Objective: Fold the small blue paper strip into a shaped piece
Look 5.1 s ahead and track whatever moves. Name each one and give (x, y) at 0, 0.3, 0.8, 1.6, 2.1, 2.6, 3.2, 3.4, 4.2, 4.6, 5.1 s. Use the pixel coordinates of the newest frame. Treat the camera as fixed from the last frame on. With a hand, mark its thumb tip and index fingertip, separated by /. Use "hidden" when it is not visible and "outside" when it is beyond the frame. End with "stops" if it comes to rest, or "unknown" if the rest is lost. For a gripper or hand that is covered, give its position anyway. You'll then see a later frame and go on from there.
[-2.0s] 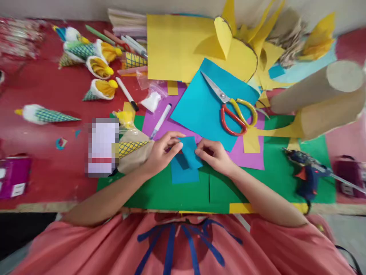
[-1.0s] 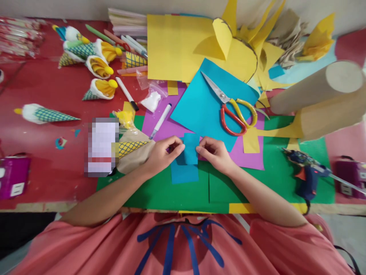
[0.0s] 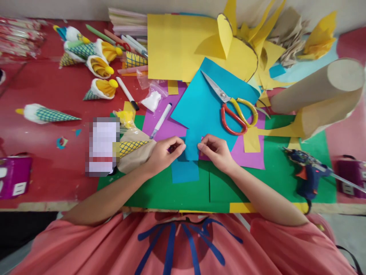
small blue folded paper: (193, 144) (193, 143) (194, 142) (197, 140) (192, 146) (190, 148) (189, 151) (188, 152) (187, 156) (187, 156) (191, 147)
left hand: (186, 145)/(182, 150) (188, 149)/(183, 152) (187, 148)/(183, 153) (187, 149)/(183, 154) (188, 151)/(181, 154) (185, 148)/(176, 156) (183, 147)/(176, 154) (182, 146)/(174, 153) (179, 146)/(173, 154) (178, 144)/(178, 150) (186, 146)/(178, 154)
right hand: (197, 144)/(202, 150) (198, 142)/(203, 149) (199, 141)/(204, 148) (202, 138)/(205, 145) (197, 144)/(201, 150) (195, 147)/(199, 153) (194, 150)/(198, 156) (194, 152)/(198, 157) (192, 156)/(197, 160) (192, 156)/(197, 161) (196, 146)/(200, 152)

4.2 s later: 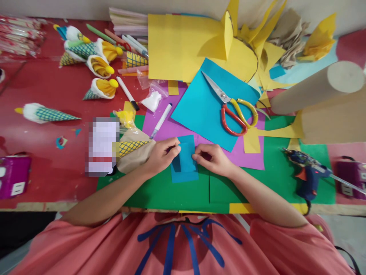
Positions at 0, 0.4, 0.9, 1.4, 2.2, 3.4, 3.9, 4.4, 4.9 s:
small blue folded paper: (187, 157) (187, 157) (191, 147) (196, 141) (195, 140) (190, 138) (196, 144) (197, 147) (194, 150)
left hand: (179, 146)/(173, 154) (179, 144)/(178, 150) (186, 147)/(178, 155) (182, 147)/(179, 155) (186, 146)/(183, 149) (184, 144)/(181, 132) (187, 151)/(190, 142) (184, 151)/(192, 140) (180, 153)/(192, 147)
right hand: (192, 156)/(198, 161) (192, 157)/(197, 161) (196, 147)/(200, 153) (201, 140)/(205, 146) (197, 144)/(201, 149) (198, 140)/(206, 147) (194, 145)/(199, 151) (199, 143)/(199, 142) (203, 143)/(197, 141)

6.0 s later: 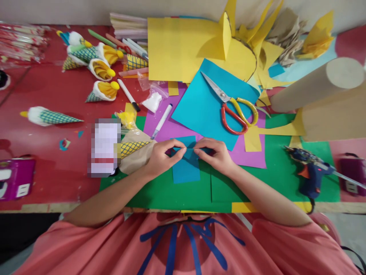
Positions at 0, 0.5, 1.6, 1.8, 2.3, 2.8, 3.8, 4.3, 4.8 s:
small blue folded paper: (190, 152) (191, 148) (194, 144) (194, 142) (196, 143) (197, 145) (199, 139) (196, 140) (193, 139)
left hand: (184, 148)/(185, 149) (177, 143)/(177, 148) (186, 148)/(183, 152) (186, 142)/(183, 147) (189, 142)/(185, 147) (189, 144)/(186, 148) (191, 138)/(194, 139) (193, 145)/(196, 134) (189, 140)/(193, 131)
right hand: (195, 150)/(194, 153) (200, 141)/(200, 145) (194, 148)/(196, 133) (205, 131)/(198, 129) (200, 135)/(198, 139) (198, 137)/(198, 141) (195, 138)/(198, 134) (198, 138)/(197, 132) (198, 137)/(193, 130)

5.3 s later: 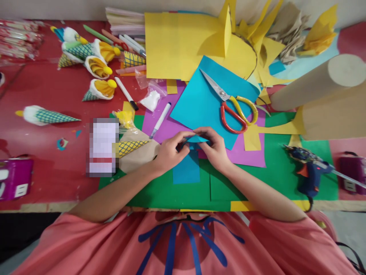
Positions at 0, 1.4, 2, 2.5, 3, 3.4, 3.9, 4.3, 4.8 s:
left hand: (187, 144)/(194, 135) (190, 142)/(196, 132) (188, 141)/(194, 131) (183, 141)/(194, 137) (183, 140)/(188, 129) (189, 140)/(190, 136) (187, 139)/(189, 134) (187, 139)/(189, 135) (189, 143)/(191, 142)
right hand: (198, 141)/(194, 134) (195, 140)/(198, 126) (196, 141)/(195, 125) (206, 135)/(195, 137) (193, 142)/(193, 140) (196, 140)/(195, 138) (200, 138)/(199, 137) (201, 137)/(199, 136) (197, 142)/(195, 144)

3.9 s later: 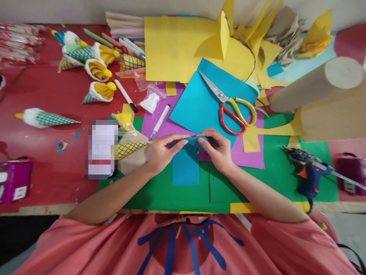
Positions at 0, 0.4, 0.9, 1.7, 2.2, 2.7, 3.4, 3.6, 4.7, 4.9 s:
small blue folded paper: (192, 141) (193, 140) (192, 146) (193, 149) (191, 154) (190, 159) (191, 158) (190, 157) (192, 144) (191, 140)
left hand: (186, 141)/(188, 135) (186, 141)/(188, 137) (188, 145)/(190, 144) (189, 144)/(189, 146) (187, 143)/(186, 148) (189, 148)/(187, 152) (189, 145)/(189, 150) (189, 146)/(188, 150) (186, 143)/(188, 134) (188, 147)/(191, 136)
right hand: (198, 140)/(198, 138) (200, 139)/(198, 138) (196, 144)/(194, 145) (197, 140)/(193, 143) (195, 148)/(191, 147) (194, 154)/(192, 151) (194, 148)/(193, 148) (193, 149)/(193, 149) (194, 146)/(192, 140) (194, 145)/(193, 140)

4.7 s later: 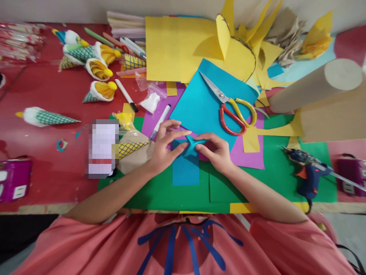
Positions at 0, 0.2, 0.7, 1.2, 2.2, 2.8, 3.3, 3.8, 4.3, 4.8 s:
left hand: (187, 143)/(188, 134) (188, 147)/(191, 136) (189, 147)/(191, 144) (186, 143)/(188, 142) (185, 141)/(184, 136) (189, 143)/(189, 141) (190, 145)/(191, 141) (189, 146)/(191, 142) (190, 144)/(186, 135) (192, 148)/(187, 145)
right hand: (194, 146)/(192, 140) (194, 145)/(193, 140) (194, 146)/(192, 141) (196, 144)/(195, 138) (191, 148)/(194, 130) (195, 142)/(194, 139) (199, 142)/(198, 140) (201, 137)/(196, 140) (197, 143)/(196, 133) (194, 144)/(198, 134)

